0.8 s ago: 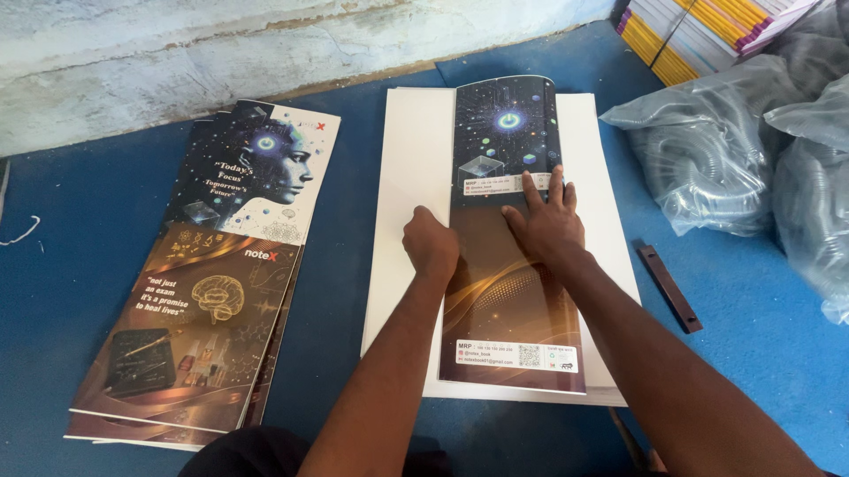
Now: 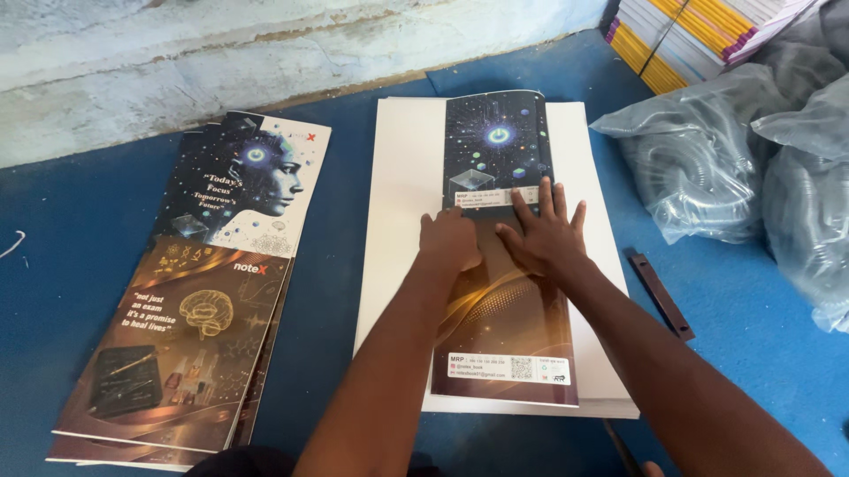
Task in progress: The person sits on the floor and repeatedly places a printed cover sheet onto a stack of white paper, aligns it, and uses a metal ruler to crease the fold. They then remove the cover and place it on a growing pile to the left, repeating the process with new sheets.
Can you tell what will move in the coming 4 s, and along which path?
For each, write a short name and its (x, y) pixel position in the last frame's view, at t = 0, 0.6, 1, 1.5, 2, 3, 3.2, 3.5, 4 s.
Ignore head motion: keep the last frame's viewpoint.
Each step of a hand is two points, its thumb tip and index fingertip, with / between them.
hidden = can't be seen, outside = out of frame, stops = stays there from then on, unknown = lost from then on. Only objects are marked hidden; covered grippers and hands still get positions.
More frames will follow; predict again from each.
dark brown metal ruler bar: (659, 295) (659, 295) (663, 295) (668, 295) (665, 284) (529, 250) (529, 230) (542, 204) (525, 146)
left hand: (474, 256)/(467, 236) (480, 283)/(480, 219) (468, 286)/(472, 224) (465, 287)/(469, 224) (467, 286)/(470, 221) (462, 284)/(475, 220) (462, 285)/(474, 220) (466, 279)/(474, 221) (469, 280)/(476, 220)
right hand: (499, 226)/(516, 188) (498, 234)/(515, 195) (558, 223)/(565, 206) (652, 289)/(664, 263) (658, 292)/(663, 258) (545, 274)/(523, 256) (542, 254)/(522, 234) (538, 220)/(524, 206) (536, 165)/(524, 157)

